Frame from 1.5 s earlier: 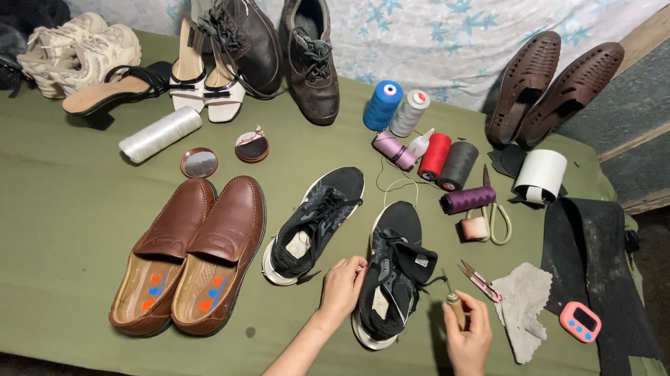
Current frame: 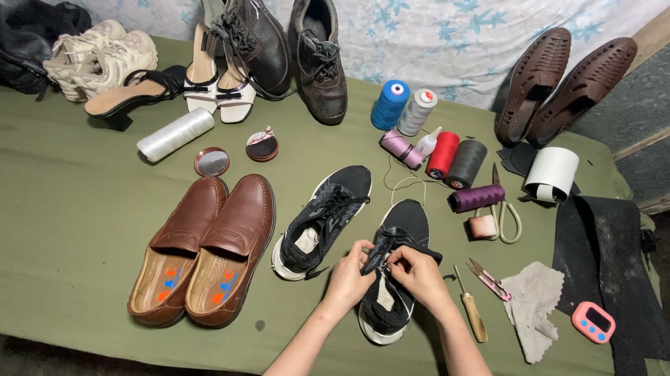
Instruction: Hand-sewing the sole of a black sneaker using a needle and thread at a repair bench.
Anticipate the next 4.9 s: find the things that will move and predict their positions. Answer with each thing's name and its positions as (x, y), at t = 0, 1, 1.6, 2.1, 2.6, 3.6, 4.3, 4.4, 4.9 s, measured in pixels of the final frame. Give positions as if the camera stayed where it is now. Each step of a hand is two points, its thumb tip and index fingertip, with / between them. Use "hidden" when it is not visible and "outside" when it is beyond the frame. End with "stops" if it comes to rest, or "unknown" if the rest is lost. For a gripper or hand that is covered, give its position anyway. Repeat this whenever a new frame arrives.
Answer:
black sneaker with white sole: (394, 272) (395, 271) (395, 271) (395, 272) (395, 272) (395, 271) (414, 283) (416, 282) (409, 281)
white stitching thread: (394, 192) (394, 193) (394, 193) (394, 192) (395, 194) (361, 280) (380, 298) (380, 297) (386, 297)
left hand: (372, 271)/(372, 250) (379, 271)/(373, 269) (382, 275)/(374, 264) (382, 275)/(376, 260) (382, 276)/(377, 258) (344, 289)/(346, 286) (365, 284)/(368, 298) (364, 284)/(367, 298) (380, 292)/(385, 303)
right hand: (394, 268)/(391, 267) (392, 278)/(387, 271) (400, 277)/(402, 270) (388, 272)/(398, 277) (393, 276)/(397, 277) (425, 269)/(426, 278) (450, 266)/(447, 275) (452, 267)/(447, 274) (449, 270)/(442, 273)

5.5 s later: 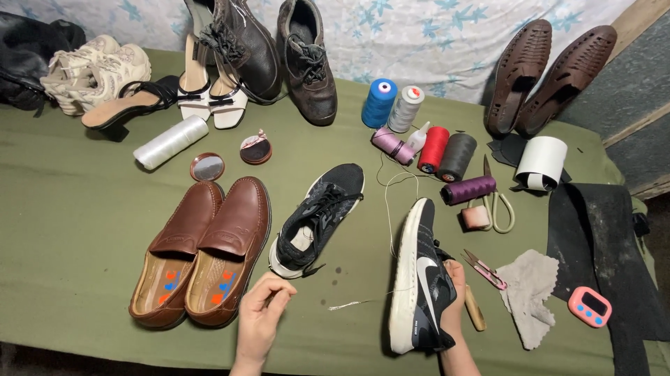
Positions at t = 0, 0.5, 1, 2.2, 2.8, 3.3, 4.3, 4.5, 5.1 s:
black sneaker with white sole: (419, 278) (414, 277) (414, 278) (373, 263) (373, 265) (370, 263) (370, 264) (370, 264) (383, 266)
wooden-handled sewing awl: (471, 304) (471, 304) (471, 304) (466, 291) (413, 292) (373, 279) (365, 275) (363, 276) (405, 292)
white stitching thread: (388, 225) (393, 181) stops
left hand: (287, 290)/(295, 296) (393, 292)/(396, 268) (391, 292)/(389, 295) (356, 276)/(342, 281) (341, 277)/(335, 281) (345, 262)/(337, 278) (347, 264)/(339, 279) (347, 264)/(339, 279) (368, 309)/(352, 285)
right hand: (446, 265)/(442, 268) (445, 267)/(439, 271) (442, 268)/(437, 271) (453, 304)/(472, 286) (412, 302)/(409, 289) (379, 284)/(379, 279) (374, 279)/(376, 277) (372, 279)/(373, 275) (405, 294)/(399, 285)

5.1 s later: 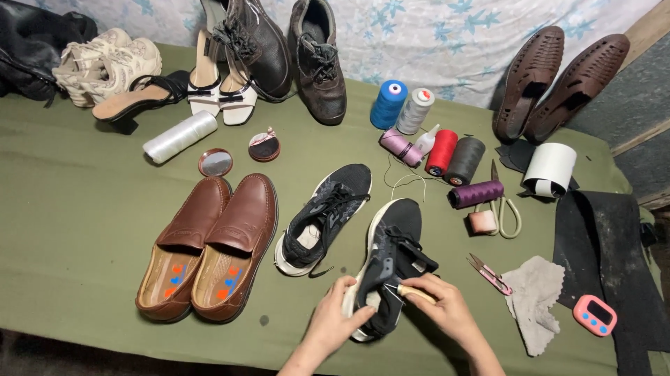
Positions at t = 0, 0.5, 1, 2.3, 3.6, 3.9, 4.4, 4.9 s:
black sneaker with white sole: (387, 267) (410, 278) (408, 273) (395, 275) stops
wooden-handled sewing awl: (412, 292) (439, 318) (432, 318) (402, 280) (399, 276) (407, 278) (393, 278) (393, 278)
left hand: (372, 310)/(355, 285) (402, 328)/(379, 290) (397, 322)/(377, 287) (346, 269)/(349, 262) (366, 279)/(354, 279) (363, 273)/(353, 275) (362, 268)/(349, 274) (363, 266)/(352, 274)
right hand: (409, 296)/(402, 286) (422, 316)/(417, 308) (416, 314)/(414, 303) (408, 288)/(417, 287) (404, 280)/(419, 287) (412, 279)/(429, 287) (399, 283)/(411, 289) (397, 283)/(409, 287)

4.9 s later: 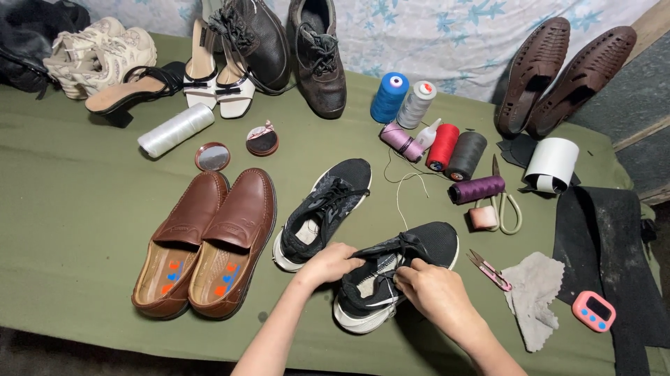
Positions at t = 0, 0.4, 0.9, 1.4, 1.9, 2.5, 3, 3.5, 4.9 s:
black sneaker with white sole: (395, 275) (396, 279) (423, 301) (422, 294) (414, 286) (412, 277) (419, 281) (426, 288) (418, 297)
wooden-handled sewing awl: (394, 275) (399, 286) (434, 345) (433, 345) (430, 333) (415, 321) hidden hidden hidden
white stitching thread: (398, 201) (398, 201) (398, 201) (398, 201) (398, 201) (398, 201) (398, 201) (398, 201) (408, 233)
left hand: (363, 262)/(351, 270) (372, 271)/(347, 276) (392, 335)/(387, 317) (391, 335)/(389, 318) (389, 328)/(385, 307) (389, 320)/(382, 299) (393, 324)/(383, 307) (393, 319)/(385, 306) (387, 284)/(390, 289)
right hand: (397, 280)/(409, 284) (400, 293)/(404, 285) (424, 335)/(427, 321) (418, 334)/(424, 310) (412, 325)/(411, 314) (408, 317)/(411, 309) (411, 316)/(407, 310) (411, 324)/(411, 311) (415, 330)/(414, 318)

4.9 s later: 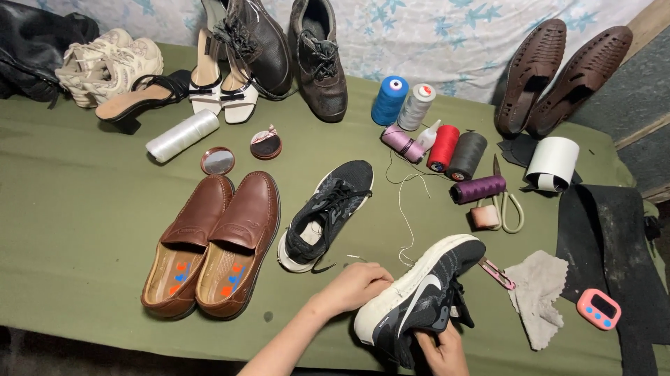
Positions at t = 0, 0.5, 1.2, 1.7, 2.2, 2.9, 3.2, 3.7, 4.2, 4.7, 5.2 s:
black sneaker with white sole: (421, 296) (424, 294) (428, 297) (429, 294) (416, 280) (399, 277) stops
white stitching thread: (407, 228) (410, 233) (409, 225) (413, 221) (401, 197) stops
left hand: (389, 283)/(393, 288) (382, 291)/(379, 296) (381, 295)/(379, 297) (382, 288)/(378, 290) (378, 274)/(385, 261) (377, 284)/(375, 277) (377, 293)/(368, 282) (371, 288)/(364, 285) (376, 287)/(367, 285) (370, 288)/(362, 286) (367, 284)/(363, 285)
right hand: (419, 330)/(417, 317) (413, 327)/(413, 314) (410, 331)/(408, 320) (411, 331)/(409, 319) (411, 314)/(407, 306) (427, 300)/(424, 286) (420, 287)/(415, 279) (434, 285)/(427, 283) (429, 291)/(424, 288) (433, 283)/(428, 284) (422, 293)/(421, 286)

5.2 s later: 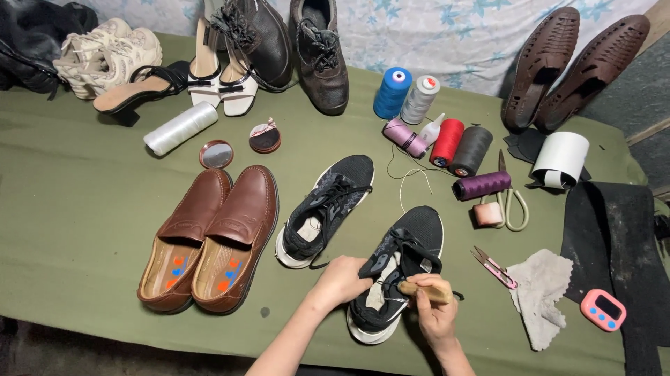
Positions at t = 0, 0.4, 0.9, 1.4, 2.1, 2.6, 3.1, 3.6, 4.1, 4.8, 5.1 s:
wooden-handled sewing awl: (422, 291) (430, 291) (424, 294) (486, 305) (459, 271) stops
left hand: (367, 280)/(363, 281) (369, 280)/(366, 281) (373, 281)/(368, 280) (374, 278)/(362, 284) (373, 280)/(361, 284) (374, 285)/(362, 288) (374, 290)/(371, 287) (374, 290)/(371, 287) (373, 289)/(372, 285) (373, 290)/(374, 285) (385, 285)/(375, 280)
right hand: (422, 291)/(421, 284) (432, 289)/(430, 285) (425, 293)/(425, 288) (500, 305)/(499, 300) (395, 278)/(391, 265) (394, 276)/(382, 277) (390, 286)/(382, 277) (387, 286)/(392, 283) (380, 285)/(392, 286) (392, 279)/(395, 283) (395, 278)/(397, 279)

